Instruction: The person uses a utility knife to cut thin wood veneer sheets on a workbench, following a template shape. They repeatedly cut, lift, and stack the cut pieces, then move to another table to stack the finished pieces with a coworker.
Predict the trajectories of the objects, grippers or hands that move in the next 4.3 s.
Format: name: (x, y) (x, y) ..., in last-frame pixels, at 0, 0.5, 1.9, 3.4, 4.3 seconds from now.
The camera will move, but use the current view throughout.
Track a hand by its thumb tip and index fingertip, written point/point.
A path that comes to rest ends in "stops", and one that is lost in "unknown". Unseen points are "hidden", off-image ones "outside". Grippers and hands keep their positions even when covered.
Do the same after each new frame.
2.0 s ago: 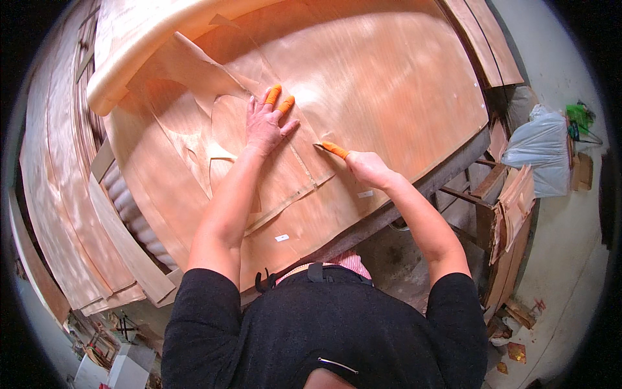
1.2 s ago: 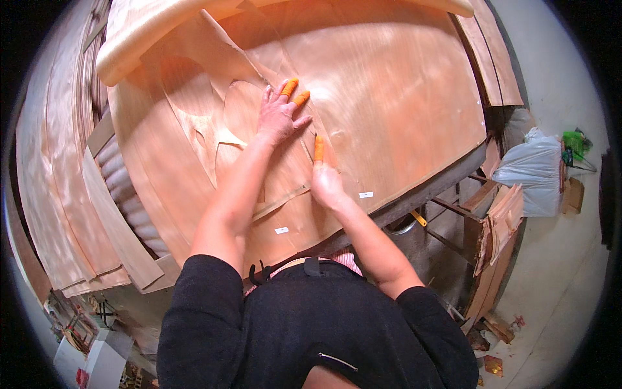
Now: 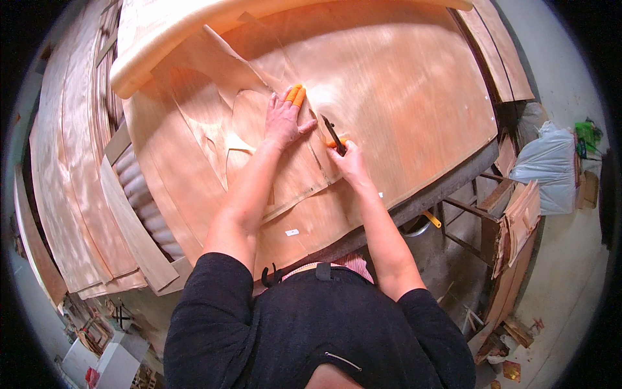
black utility knife: (333, 135) (336, 129) (387, 249) (381, 262) (401, 173)
bunch of veneer offcut strips: (245, 131) (249, 139) (218, 171) stops
left hand: (314, 122)/(300, 90) (297, 124)/(299, 121) (306, 139)/(308, 116) (306, 140)/(307, 118) (312, 143)/(307, 120)
right hand: (327, 151)/(333, 144) (331, 133)/(323, 133) (389, 260)/(386, 261) (384, 276)/(381, 271) (398, 189)/(395, 187)

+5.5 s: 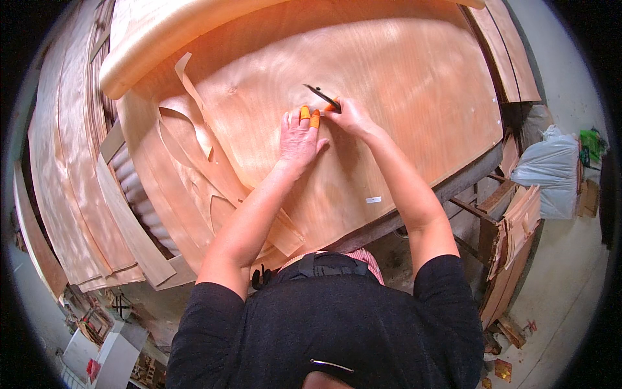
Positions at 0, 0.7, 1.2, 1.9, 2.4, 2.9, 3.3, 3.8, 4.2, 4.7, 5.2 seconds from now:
black utility knife: (323, 97) (348, 104) (309, 113) (329, 114) (350, 120) (325, 134) (289, 148) (341, 244) (373, 303) (389, 340) hidden
bunch of veneer offcut strips: (216, 167) (216, 167) (216, 167) (216, 167) (216, 167) (241, 172) (210, 224) (274, 283) (335, 305) (357, 315) (496, 221)
long white tape strip: hidden (343, 120) (332, 125) (318, 132) (327, 133) (327, 133) (327, 133) hidden hidden hidden hidden
left hand: (326, 141)/(316, 112) (330, 174)/(326, 146) (329, 174)/(320, 149) (334, 173)/(321, 146) (307, 210)/(294, 176) (300, 222)/(298, 204) (255, 288)/(251, 279) (347, 331)/(341, 328) (379, 339)/(370, 337) (376, 331)/(370, 325) (425, 305)/(419, 299)
right hand: (326, 113)/(331, 112) (349, 122)/(343, 110) (317, 129)/(324, 121) (324, 133)/(345, 127) (350, 132)/(354, 126) (321, 138)/(319, 122) (298, 151)/(281, 141) (327, 299)/(309, 294) (367, 312)/(361, 300) (388, 341)/(383, 336) (506, 241)/(508, 234)

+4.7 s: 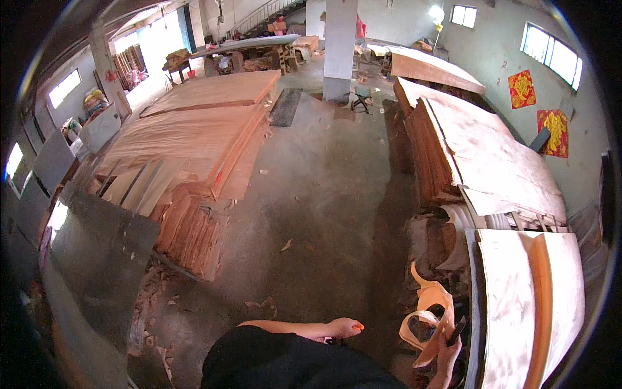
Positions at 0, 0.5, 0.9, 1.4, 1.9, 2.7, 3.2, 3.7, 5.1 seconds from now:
black utility knife: (457, 331) hidden hidden hidden hidden hidden hidden hidden (492, 345)
bunch of veneer offcut strips: (430, 316) outside outside hidden hidden hidden hidden hidden hidden
left hand: (360, 331)/(362, 327) outside/(358, 388) outside outside outside (311, 370)/(307, 366) (325, 335)/(319, 334) (339, 329)/(332, 329) (494, 265)/(495, 263)
right hand: (442, 333)/(448, 328) outside outside unknown

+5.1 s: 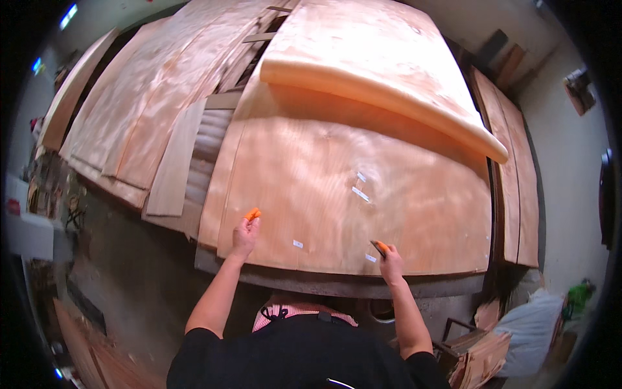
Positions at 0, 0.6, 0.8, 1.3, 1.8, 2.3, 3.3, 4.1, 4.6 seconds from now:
black utility knife: (379, 249) (353, 237) (353, 238) (355, 246) (357, 243) (372, 232) hidden (356, 115) (359, 190)
large curled veneer sheet: (374, 63) (375, 59) (379, 62) (360, 78) (359, 79) (363, 66) (330, 68) (338, 81) (340, 89)
left hand: (257, 221)/(256, 211) (265, 66)/(252, 59) (265, 57)/(252, 56) (252, 92)/(255, 97) (270, 72)/(272, 71) (274, 157)/(268, 160) (281, 184)/(277, 186) (267, 194)/(263, 189) (253, 238)/(233, 226)
right hand: (381, 254)/(379, 243) (366, 243)/(367, 227) (366, 248)/(367, 230) (367, 253)/(368, 236) (370, 251)/(370, 236) (365, 215)/(362, 211) (312, 102)/(311, 95) (363, 114)/(356, 103) (368, 172)/(367, 162)

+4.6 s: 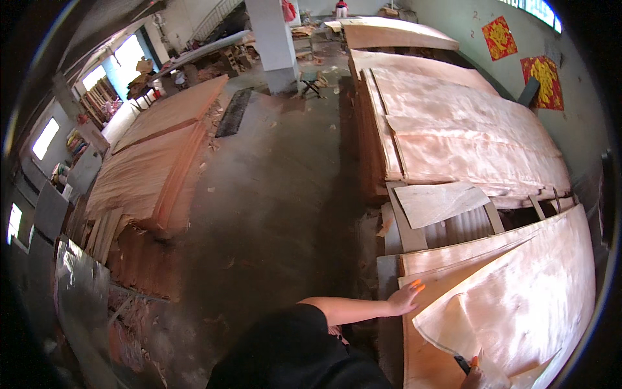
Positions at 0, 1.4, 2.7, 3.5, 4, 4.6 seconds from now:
left hand: (417, 305)/(424, 285) (248, 220)/(246, 215) (234, 110)/(232, 112) (228, 102)/(228, 104) (232, 71)/(232, 73) (228, 75)/(228, 78)
right hand: (481, 364)/(484, 358) (422, 224)/(424, 225) (307, 117)/(308, 120) (263, 72)/(264, 73) (260, 68)/(261, 70) (250, 57)/(251, 59)

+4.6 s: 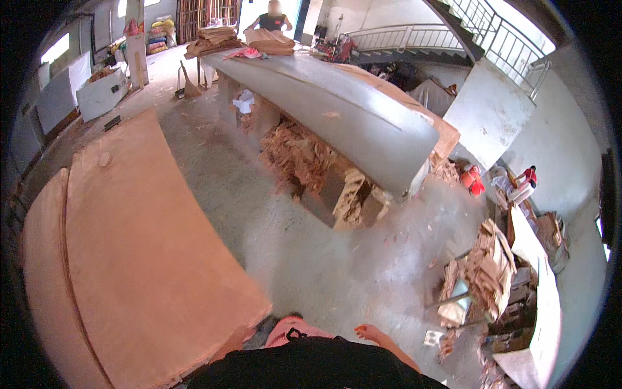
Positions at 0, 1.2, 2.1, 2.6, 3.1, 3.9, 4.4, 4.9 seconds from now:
folded bundle of veneer sheets: (269, 40) (269, 40) (269, 40) (233, 49) (232, 53) (241, 73) (236, 60) (236, 62)
left hand: (253, 325)/(250, 325) (202, 201)/(200, 206) (207, 85)/(207, 87) (199, 63)/(202, 66) (212, 59)/(212, 63) (210, 69)/(212, 73) (217, 66)/(222, 61) (203, 57)/(205, 59)
right hand: (356, 331)/(354, 330) (266, 149)/(266, 153) (247, 65)/(241, 66) (243, 53)/(240, 58) (239, 61)/(238, 66) (260, 71)/(265, 76) (248, 72)/(254, 72) (235, 65)/(239, 63)

